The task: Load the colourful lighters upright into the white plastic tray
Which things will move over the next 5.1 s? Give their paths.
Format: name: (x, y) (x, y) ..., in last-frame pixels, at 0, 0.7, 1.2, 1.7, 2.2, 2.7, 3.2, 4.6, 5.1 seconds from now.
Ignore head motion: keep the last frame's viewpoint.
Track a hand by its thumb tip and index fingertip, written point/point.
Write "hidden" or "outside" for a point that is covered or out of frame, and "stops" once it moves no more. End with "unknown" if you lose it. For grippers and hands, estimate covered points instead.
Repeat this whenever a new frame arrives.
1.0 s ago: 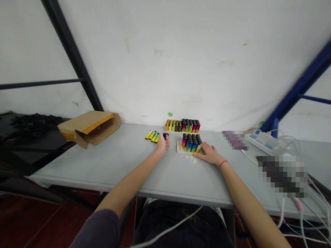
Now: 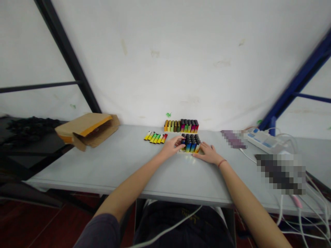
red lighter: (164, 138) (172, 140) (169, 137) (168, 140) (166, 139) (166, 139) hidden (183, 146) (183, 146)
left hand: (185, 145)/(185, 140) (172, 141)/(173, 141) (171, 132)/(171, 136) (166, 132)/(168, 140) stops

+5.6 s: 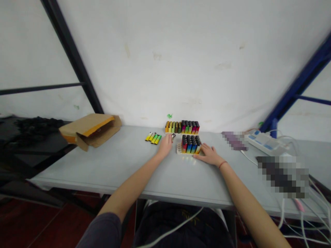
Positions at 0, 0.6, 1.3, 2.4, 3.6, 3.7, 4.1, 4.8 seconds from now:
brown and yellow lighter: (172, 138) (170, 141) (169, 140) (174, 132) (179, 139) stops
green and yellow lighter: (158, 140) (158, 140) (158, 140) (158, 140) (163, 138) (166, 138) (165, 136) (159, 134)
left hand: (171, 136)/(173, 137) (169, 132)/(172, 138) (167, 136)/(169, 141) (178, 131)/(177, 132) (164, 137)/(164, 138) (166, 138)/(166, 139) (165, 136)/(166, 135) (156, 125)/(160, 133)

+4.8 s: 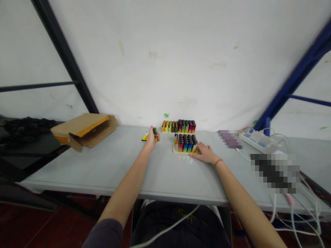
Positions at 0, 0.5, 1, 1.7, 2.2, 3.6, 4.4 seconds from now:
green and yellow lighter: (155, 134) (160, 136) (164, 138) (163, 137) (173, 136) (177, 139) (177, 139)
green and yellow lighter: (151, 138) (151, 138) (151, 138) (151, 138) (151, 138) (164, 140) (163, 134)

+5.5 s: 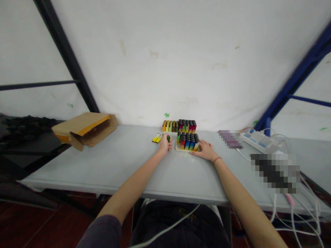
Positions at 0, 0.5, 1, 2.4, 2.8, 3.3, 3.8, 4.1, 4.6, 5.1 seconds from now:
green and yellow lighter: (169, 139) (168, 139) (167, 139) (179, 140) stops
yellow and white lighter: (159, 139) (159, 139) (159, 139) (163, 137) (169, 140) (167, 139) (165, 139) (164, 138) (164, 137) (168, 139)
left hand: (168, 133)/(168, 140) (164, 131)/(168, 139) (165, 133)/(167, 139) (165, 138)/(166, 140) (171, 141)/(171, 143) (164, 129)/(170, 136) (164, 133)/(165, 139) (163, 134)/(164, 138) (161, 131)/(164, 139) unknown

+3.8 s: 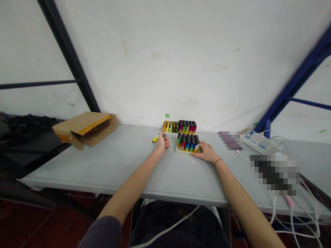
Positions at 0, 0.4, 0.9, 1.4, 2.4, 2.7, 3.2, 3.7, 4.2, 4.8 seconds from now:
yellow and white lighter: (165, 139) (164, 138) (164, 138) (168, 139) (178, 142) stops
yellow and white lighter: (156, 138) (156, 138) (156, 138) (156, 138) (156, 138) (156, 138) (156, 138) (159, 133) (165, 139) (167, 139)

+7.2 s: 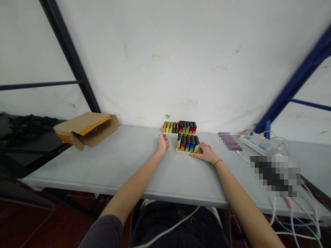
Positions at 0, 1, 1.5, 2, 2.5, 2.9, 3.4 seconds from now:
white plastic lighter tray: (188, 149) (188, 149) (205, 147) (206, 135) (206, 133) stops
red lighter: (183, 146) (183, 146) (199, 143) (203, 134) hidden hidden hidden
yellow and white lighter: (165, 138) (178, 144) (195, 143) (199, 133) hidden hidden hidden
left hand: (163, 133)/(166, 138) (179, 141)/(180, 138) (169, 141)/(171, 142) (171, 144)/(173, 145) (174, 145)/(176, 144) (180, 148)/(183, 144) (179, 143)/(178, 146)
right hand: (190, 155)/(193, 149) (190, 155)/(192, 146) (206, 153)/(208, 148) (208, 141)/(211, 139) (205, 137)/(211, 133) (186, 147)/(184, 144) (186, 147)/(185, 143)

